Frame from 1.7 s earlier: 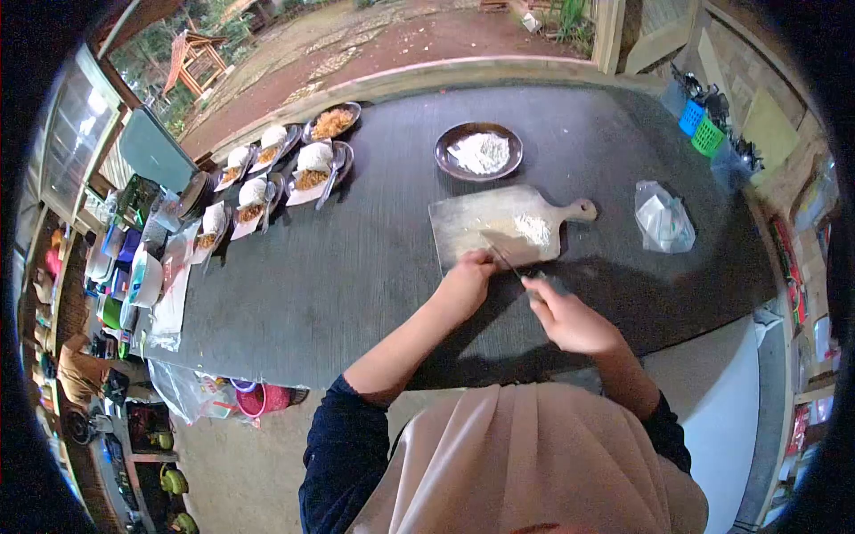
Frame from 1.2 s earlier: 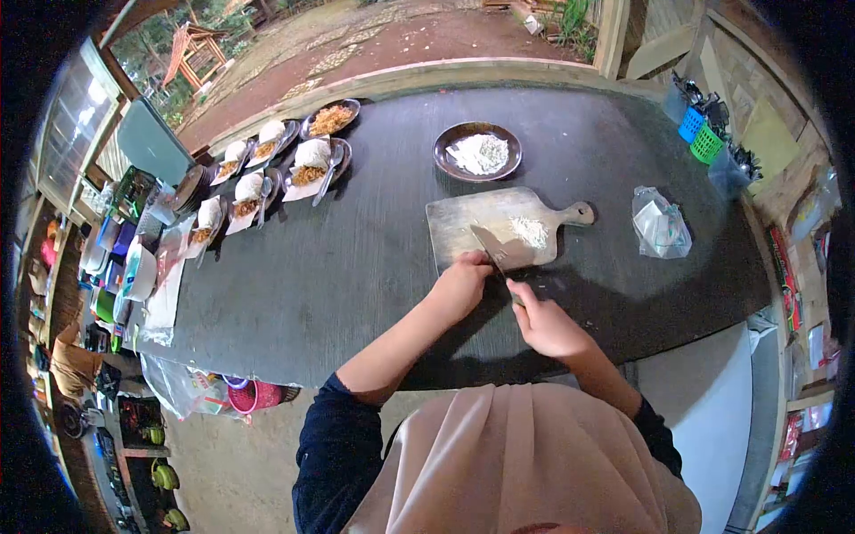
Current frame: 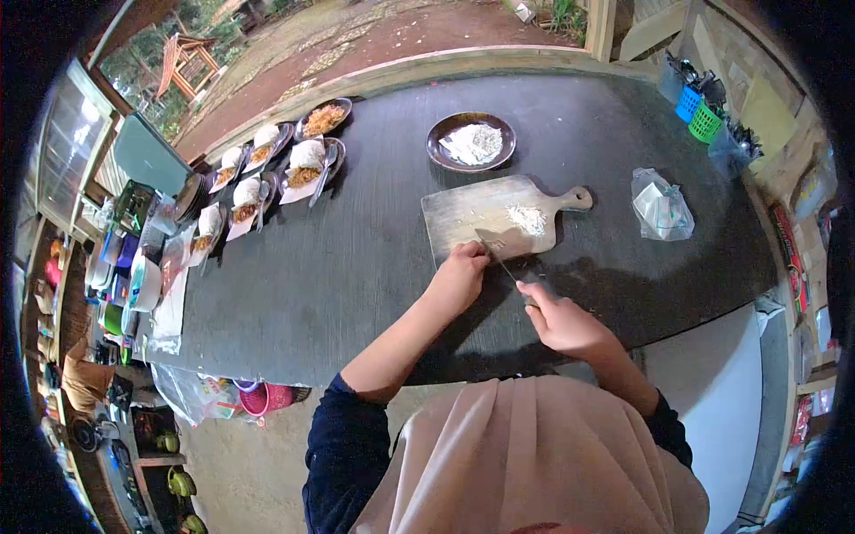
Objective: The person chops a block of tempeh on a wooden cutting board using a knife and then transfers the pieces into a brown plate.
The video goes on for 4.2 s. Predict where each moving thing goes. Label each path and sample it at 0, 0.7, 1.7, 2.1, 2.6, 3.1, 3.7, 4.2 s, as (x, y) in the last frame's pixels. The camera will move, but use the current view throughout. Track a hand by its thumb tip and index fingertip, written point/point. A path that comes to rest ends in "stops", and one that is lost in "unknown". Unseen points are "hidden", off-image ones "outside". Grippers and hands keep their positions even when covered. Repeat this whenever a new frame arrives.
kitchen knife: (504, 266) (497, 261) (506, 257) (514, 260) (511, 260) (519, 257) (507, 264) (524, 258)
left hand: (478, 270)/(487, 265) (482, 269)/(488, 263) (478, 271)/(487, 261) (474, 270)/(487, 260) (474, 269)/(490, 257) (473, 270)/(491, 254) (466, 257)/(471, 249) (463, 257)/(465, 247)
right hand: (528, 309)/(522, 282) (521, 305)/(516, 280) (537, 301)/(531, 279) (548, 295)/(538, 271) (541, 298)/(533, 275) (548, 296)/(538, 272) (537, 307)/(530, 285) (550, 303)/(541, 281)

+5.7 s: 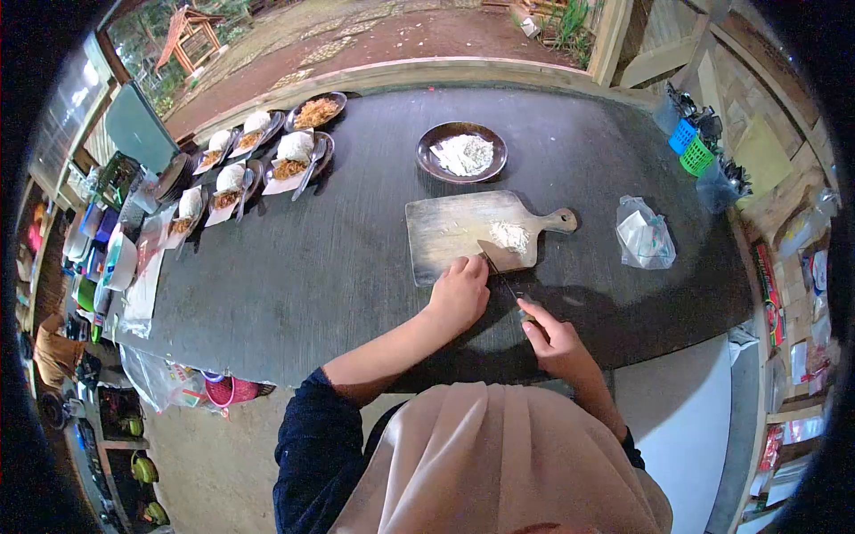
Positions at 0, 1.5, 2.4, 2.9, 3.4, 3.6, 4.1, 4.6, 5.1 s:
kitchen knife: (505, 280) (503, 274) (495, 272) (497, 279) (500, 277) (489, 272) (498, 278) (491, 270) (494, 278)
right hand: (527, 327)/(522, 301) (525, 313)/(520, 292) (516, 313)/(512, 291) (513, 322)/(511, 299) (521, 318)/(517, 291) (513, 320)/(509, 299) (522, 319)/(518, 296) (515, 316)/(512, 294) (517, 324)/(512, 300)

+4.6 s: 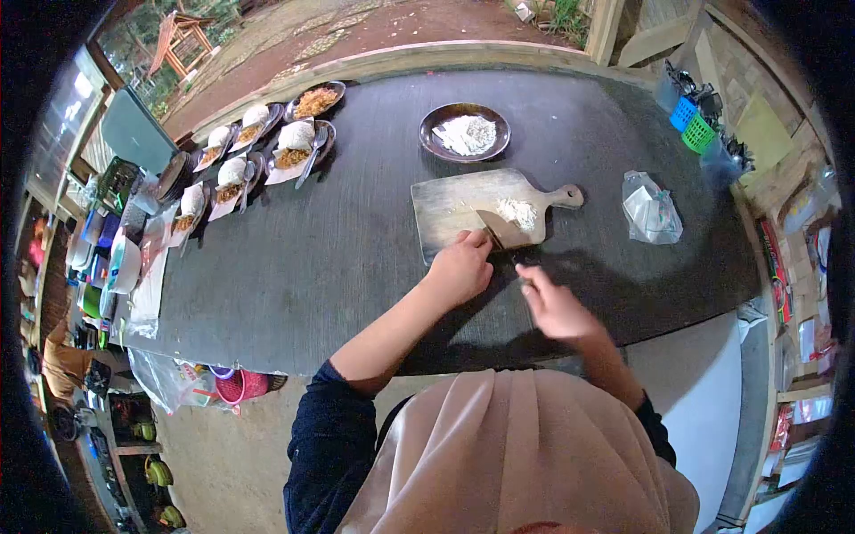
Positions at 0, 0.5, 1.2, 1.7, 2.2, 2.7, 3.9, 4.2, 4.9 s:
left hand: (485, 268)/(489, 245) (485, 269)/(487, 246) (485, 270)/(484, 250) (483, 268)/(483, 251) (482, 267)/(482, 248) (481, 268)/(483, 246) (477, 271)/(482, 246) (473, 266)/(481, 245) (465, 262)/(484, 241)
right hand: (527, 291)/(522, 269) (530, 298)/(524, 274) (524, 301)/(520, 279) (532, 297)/(527, 281) (523, 292)/(519, 269) (524, 294)/(519, 273) (529, 288)/(524, 271) (534, 287)/(527, 272) (544, 288)/(535, 265)

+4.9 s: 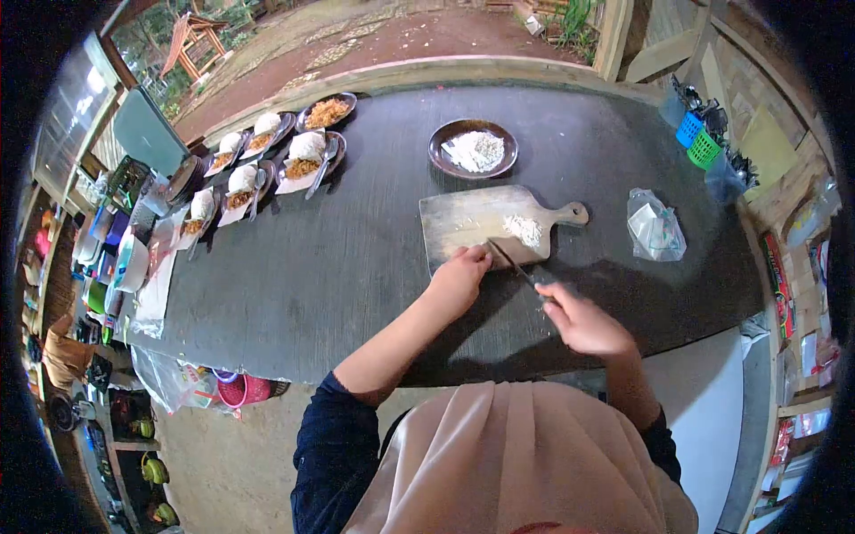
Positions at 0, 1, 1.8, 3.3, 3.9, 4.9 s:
kitchen knife: (517, 268) (505, 266) (499, 257) (500, 266) stops
right hand: (547, 305)/(538, 283) (523, 306)/(519, 283) (525, 303)/(523, 286) (521, 314)/(517, 291) (529, 313)/(526, 290) (522, 317)/(521, 294)

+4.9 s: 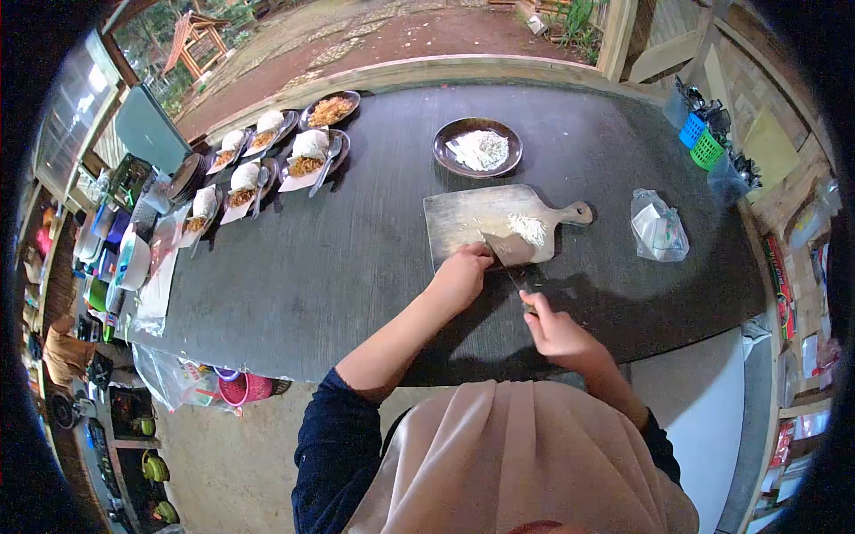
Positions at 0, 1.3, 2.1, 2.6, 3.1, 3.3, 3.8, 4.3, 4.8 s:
kitchen knife: (506, 270) (515, 259) (533, 249) (537, 251) (547, 265) (534, 274) (555, 288) (542, 306) (549, 303)
wooden cutting board: (493, 227) (493, 227) (493, 227) (493, 227) (494, 226) (496, 231) (508, 260) stops
small white tempeh slab: hidden (484, 243) (486, 253) (486, 260) (486, 260) (486, 260) (486, 260) (510, 285) (527, 287)
left hand: (478, 270)/(491, 263) (477, 274)/(493, 260) (470, 270)/(484, 255) (485, 251)/(492, 234) (475, 212)/(466, 193) (471, 218)/(469, 197) (487, 266)/(487, 241) (501, 322)/(516, 295) (523, 322)/(534, 299)
right hand: (527, 317)/(526, 293) (547, 296)/(539, 277) (555, 292)/(549, 272) (560, 302)/(555, 282) (568, 311)/(563, 292) (568, 319)/(561, 298) (582, 329)/(576, 307) (574, 357)/(573, 334) (578, 355)/(577, 334)

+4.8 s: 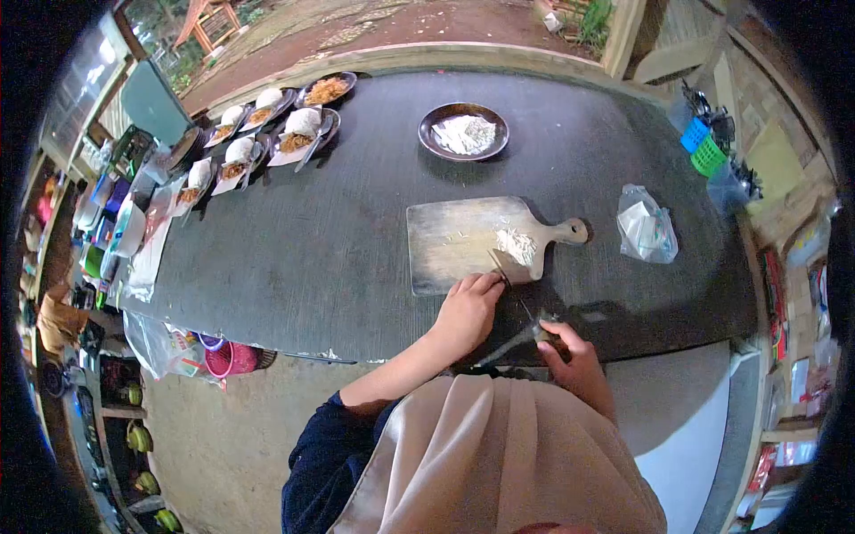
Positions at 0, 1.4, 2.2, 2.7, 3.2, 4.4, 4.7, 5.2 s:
kitchen knife: (516, 290) (520, 290) (509, 278) (512, 282) (502, 270) (496, 267) (494, 266) (498, 273)
right hand: (542, 346)/(544, 325) (545, 334)/(543, 315) (534, 323)/(533, 307) (535, 328)/(535, 312) (525, 316)/(526, 298) (514, 313)/(516, 294) stops

